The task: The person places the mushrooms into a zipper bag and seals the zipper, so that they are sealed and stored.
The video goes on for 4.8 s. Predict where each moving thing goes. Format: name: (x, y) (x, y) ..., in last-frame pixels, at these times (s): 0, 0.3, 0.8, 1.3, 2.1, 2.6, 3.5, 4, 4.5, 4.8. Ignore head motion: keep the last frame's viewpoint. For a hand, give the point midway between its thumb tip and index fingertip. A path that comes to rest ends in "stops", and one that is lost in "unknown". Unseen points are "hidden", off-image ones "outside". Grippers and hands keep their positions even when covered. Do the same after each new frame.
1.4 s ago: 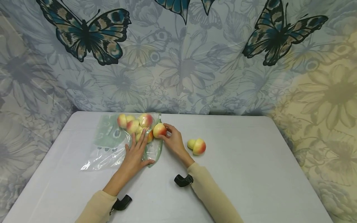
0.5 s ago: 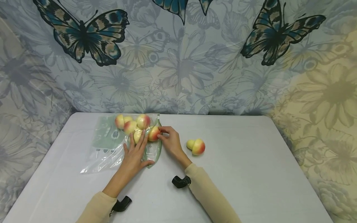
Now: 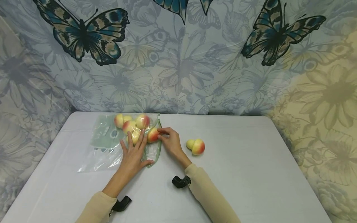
yellow and red toy mushroom: (196, 146) (196, 146) (196, 146) (196, 146) (196, 146) (196, 146) (196, 146) (195, 146) (196, 139) (195, 136)
right hand: (162, 133) (160, 135) (159, 136) (159, 138) (177, 133) (196, 137) (202, 146) (201, 147) (202, 140) (202, 137)

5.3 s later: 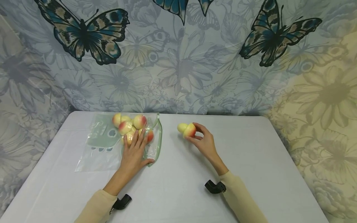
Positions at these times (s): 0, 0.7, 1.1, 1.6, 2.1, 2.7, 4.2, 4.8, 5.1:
yellow and red toy mushroom: (187, 130) (175, 132) (165, 135) (163, 135) (160, 133) (158, 132) (150, 128) stops
right hand: (195, 131) (182, 133) (172, 135) (170, 134) (167, 133) (163, 132) (162, 133) (167, 132) (171, 129)

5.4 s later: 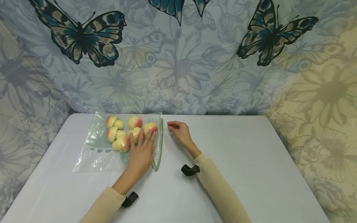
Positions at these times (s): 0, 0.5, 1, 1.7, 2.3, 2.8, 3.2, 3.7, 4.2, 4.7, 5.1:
left hand: (159, 140) (163, 142) (157, 122) (163, 110) (163, 112) (163, 116) stops
right hand: (172, 125) (174, 121) (171, 118) (167, 115) (165, 116) (165, 118) (165, 120) (166, 123) (166, 127) (166, 130) (166, 132)

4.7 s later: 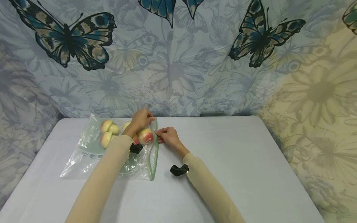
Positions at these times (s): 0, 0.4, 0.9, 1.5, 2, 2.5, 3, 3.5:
clear zipper bag with green seal: (113, 148) (113, 148) (115, 148) (117, 149) (119, 149) (125, 149) (133, 149) (137, 148)
yellow and red toy mushroom: (135, 139) (135, 139) (135, 139) (135, 139) (135, 139) (142, 140) (148, 141) (152, 141)
yellow and red toy mushroom: (145, 136) (145, 136) (145, 136) (145, 136) (145, 136) (153, 134) (159, 135) (162, 134)
left hand: (159, 119) (157, 118) (157, 117) (157, 116) (158, 115) (163, 115) (170, 115) (173, 114)
right hand: (160, 133) (160, 135) (162, 139) (164, 145) (167, 151) (174, 157) (182, 166) (187, 173)

